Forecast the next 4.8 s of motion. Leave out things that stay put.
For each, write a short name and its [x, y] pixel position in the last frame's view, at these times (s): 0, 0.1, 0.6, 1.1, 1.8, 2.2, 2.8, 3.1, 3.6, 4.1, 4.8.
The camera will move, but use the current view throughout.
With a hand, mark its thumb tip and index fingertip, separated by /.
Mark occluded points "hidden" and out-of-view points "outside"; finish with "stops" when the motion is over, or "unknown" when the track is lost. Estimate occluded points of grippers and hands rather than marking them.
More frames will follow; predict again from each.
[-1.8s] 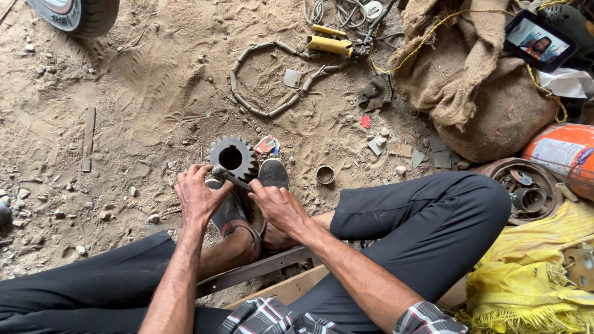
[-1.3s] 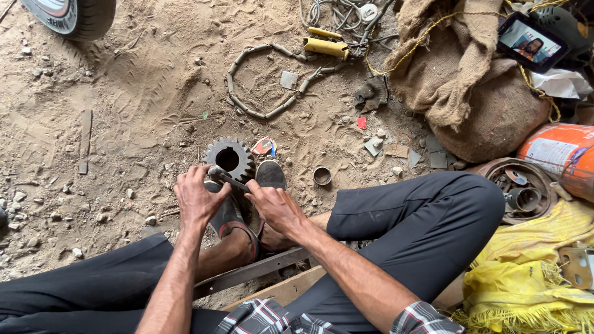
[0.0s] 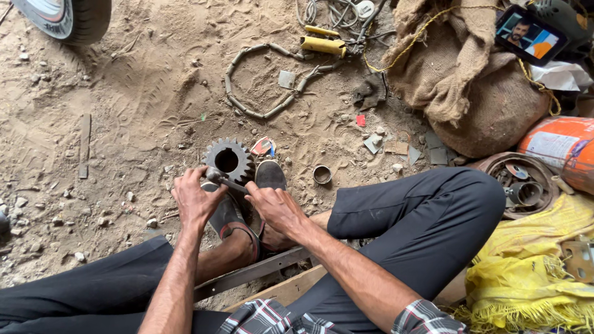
small ball-peen hammer: [231, 184] [232, 186] [231, 183] [247, 178] [241, 173] [243, 174] [228, 163] stops
short metal sleeve ring: [212, 178] [212, 176] [209, 176] [188, 168] [223, 169] [230, 170] [228, 177] [230, 179] [238, 170] [266, 224] [254, 212]
left hand: [225, 187]/[207, 171] [227, 185]/[206, 170] [226, 185]/[206, 171] [199, 170]/[175, 166] [223, 177]/[223, 168] [230, 175]/[230, 171] [238, 181]/[220, 169] [247, 186]/[223, 172] [220, 183]/[225, 158] [279, 235]/[263, 214] [271, 215]/[265, 204]
right hand: [245, 198]/[252, 192] [246, 199]/[254, 193] [245, 198]/[251, 192] [260, 192]/[261, 176] [258, 202]/[253, 174] [259, 202]/[260, 174] [237, 196]/[239, 165] [241, 200]/[239, 159] [235, 191]/[239, 154] [281, 236]/[286, 205] [271, 225]/[263, 199]

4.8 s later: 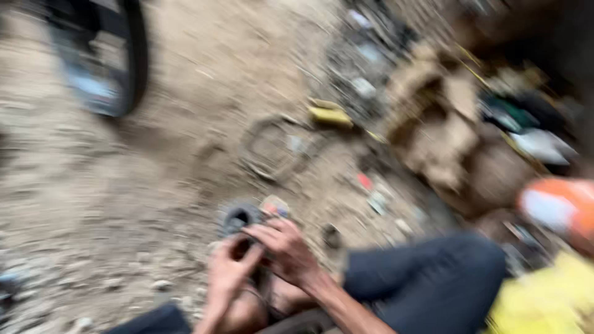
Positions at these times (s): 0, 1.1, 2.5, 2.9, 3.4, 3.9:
short metal sleeve ring: [245, 248] [243, 227] [233, 230] [237, 226] [234, 229] [123, 171]
left hand: [263, 250]/[257, 238] [260, 226]/[246, 216] [250, 232]/[225, 214] [254, 226]/[229, 210] [251, 231]/[233, 225] [144, 174]/[119, 163]
right hand: [262, 260]/[254, 235] [252, 241]/[243, 211] [247, 246]/[232, 217] [240, 248]/[234, 212] [244, 244]/[231, 215] [261, 209]/[255, 185]

